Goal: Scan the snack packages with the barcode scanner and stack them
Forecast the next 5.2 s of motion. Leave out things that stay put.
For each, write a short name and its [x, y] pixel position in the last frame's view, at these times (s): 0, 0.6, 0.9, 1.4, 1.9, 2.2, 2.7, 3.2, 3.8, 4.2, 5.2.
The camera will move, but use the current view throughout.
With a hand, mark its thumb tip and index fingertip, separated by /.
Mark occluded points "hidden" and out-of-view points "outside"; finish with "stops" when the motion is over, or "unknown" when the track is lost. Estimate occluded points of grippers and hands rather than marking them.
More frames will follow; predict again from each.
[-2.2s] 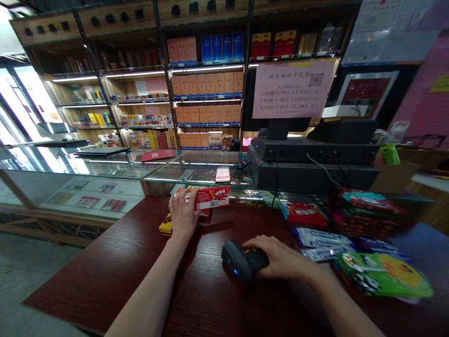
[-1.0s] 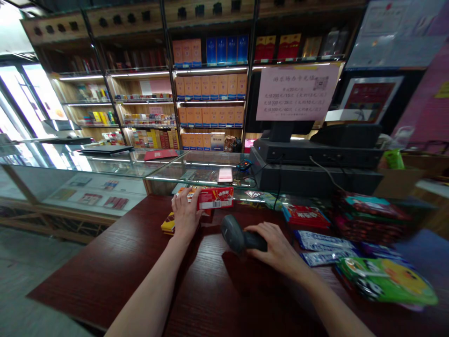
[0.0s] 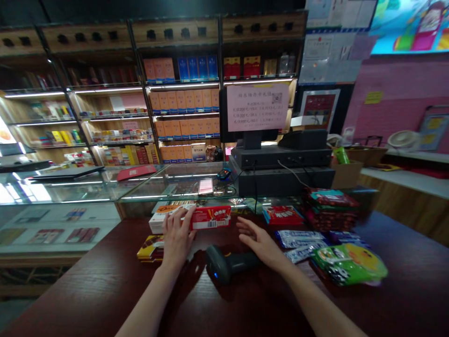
flat red snack box: [205, 217] [216, 223] [218, 221] [224, 215] [204, 206] [182, 209] [173, 213] stops
left hand: [192, 226]/[193, 208] [201, 230]/[206, 211] [204, 229]/[208, 208] [208, 221]/[207, 205] [187, 213]/[183, 204] [168, 211]/[163, 207] [155, 219]/[153, 216] [152, 220]/[155, 215] [150, 222]/[155, 214] [160, 217]/[166, 210] [235, 220]/[241, 218]
right hand: [239, 235]/[236, 219] [241, 231]/[239, 214] [243, 230]/[241, 215] [243, 227]/[242, 213] [222, 222]/[222, 206] [198, 224]/[198, 210] [186, 228]/[184, 209] [186, 229]/[184, 205] [186, 230]/[185, 206] [201, 232]/[198, 207] [270, 228]/[268, 208]

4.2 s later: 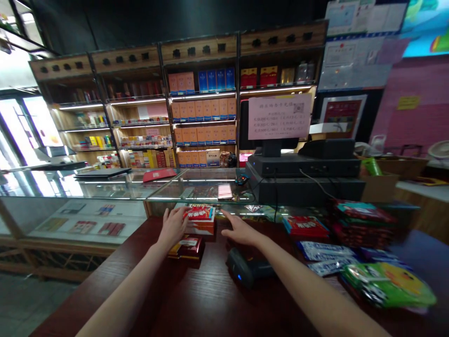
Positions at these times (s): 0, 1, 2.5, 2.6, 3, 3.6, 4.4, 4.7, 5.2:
flat red snack box: [305, 225] [305, 225] [293, 228] [293, 228] [291, 231] [269, 229] [251, 218] [247, 221] [244, 225]
left hand: [187, 216]/[191, 211] [257, 226]/[263, 224] [277, 237]/[276, 219] [278, 237]/[276, 217] [276, 238]/[275, 218] [253, 236]/[255, 217] [230, 229]/[234, 210] [228, 232]/[236, 214] [231, 231]/[233, 213]
right hand: [223, 234]/[220, 210] [293, 237]/[290, 217] [312, 240]/[316, 222] [312, 240]/[317, 223] [309, 241]/[313, 223] [290, 234]/[291, 222] [271, 224]/[267, 219] [270, 224]/[267, 222] [270, 224]/[267, 224]

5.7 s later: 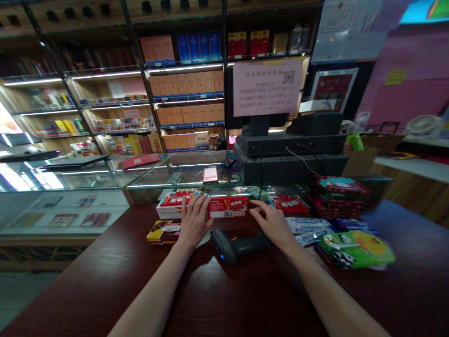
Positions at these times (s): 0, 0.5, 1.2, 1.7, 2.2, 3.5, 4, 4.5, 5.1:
black barcode scanner: [236, 247] [235, 247] [233, 239] [238, 230] [236, 235] [232, 248] stops
flat red snack box: [224, 207] [212, 202] [201, 200] [200, 200] [200, 199] [222, 207] [223, 207] [221, 201] [186, 191]
left hand: [211, 216]/[211, 197] [203, 213]/[200, 194] [193, 211]/[190, 192] [191, 210]/[189, 192] [191, 210]/[188, 192] [208, 215]/[209, 197] [205, 215]/[208, 195] [202, 208]/[203, 190] [169, 204]/[169, 193]
right hand: [252, 210]/[249, 203] [249, 264]/[235, 228] [243, 249]/[230, 220] [246, 241]/[238, 212] [244, 248]/[234, 216] [247, 218]/[246, 199] [246, 217]/[245, 200] [241, 212]/[242, 195] [207, 204]/[208, 186]

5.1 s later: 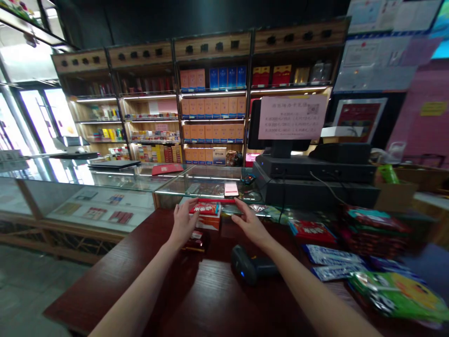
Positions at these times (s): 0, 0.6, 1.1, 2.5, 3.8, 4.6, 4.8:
flat red snack box: [215, 201] [203, 207] stops
left hand: [198, 211]/[198, 201] [185, 213]/[186, 207] [182, 218]/[186, 211] [180, 219]/[188, 210] [277, 228]/[286, 225] [290, 233]/[298, 233] [285, 235]/[294, 234]
right hand: [233, 216]/[233, 199] [218, 222]/[216, 211] [217, 224]/[214, 212] [221, 227]/[217, 211] [312, 243]/[304, 226] [321, 242]/[314, 227] [320, 242]/[313, 226]

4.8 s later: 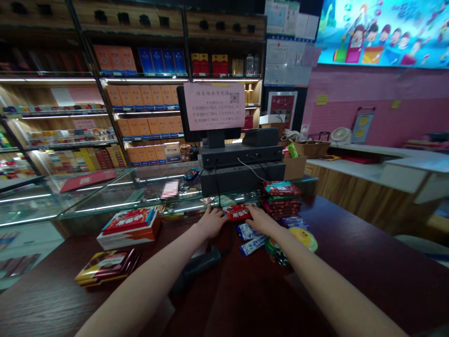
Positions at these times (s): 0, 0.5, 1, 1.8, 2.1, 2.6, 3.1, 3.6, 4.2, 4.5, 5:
flat red snack box: [239, 213] [232, 217] [215, 220] [193, 218] [192, 218] [185, 222] [184, 227] [179, 224] [162, 218] [157, 219] [150, 219]
left hand: [220, 224]/[229, 220] [215, 232]/[220, 226] unknown
right hand: [249, 220]/[244, 207] [244, 222]/[242, 211] [233, 222]/[228, 210] [210, 218]/[210, 213] [207, 219]/[208, 217] [204, 219]/[204, 220] [204, 222]/[204, 225] [205, 226]/[204, 213] [194, 282]/[186, 242] [195, 285]/[180, 253] [191, 275]/[178, 247]

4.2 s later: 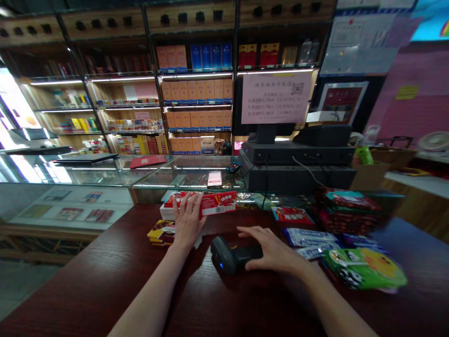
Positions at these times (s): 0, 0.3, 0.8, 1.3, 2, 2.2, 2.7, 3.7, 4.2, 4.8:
black barcode scanner: [234, 256] [232, 257] [233, 249] [237, 240] [235, 246] [234, 249] stops
flat red snack box: [214, 203] [210, 202] [203, 202] [202, 201] [203, 201] [204, 200] [211, 203] [228, 209] [226, 202] [191, 196]
left hand: [203, 214]/[203, 194] [200, 213]/[199, 193] [194, 212]/[194, 193] [193, 213]/[193, 192] [193, 212]/[193, 193] [194, 212]/[192, 193] [202, 211]/[200, 192] [211, 216]/[216, 197] [207, 211]/[207, 192] [173, 197]/[172, 194]
right hand: [247, 270]/[237, 230] [247, 273]/[231, 239] [243, 262]/[231, 232] [246, 253]/[236, 222] [245, 258]/[233, 226] [244, 262]/[231, 230] [245, 233]/[241, 217] [250, 221]/[251, 204] [243, 215]/[245, 199] [204, 209]/[205, 197]

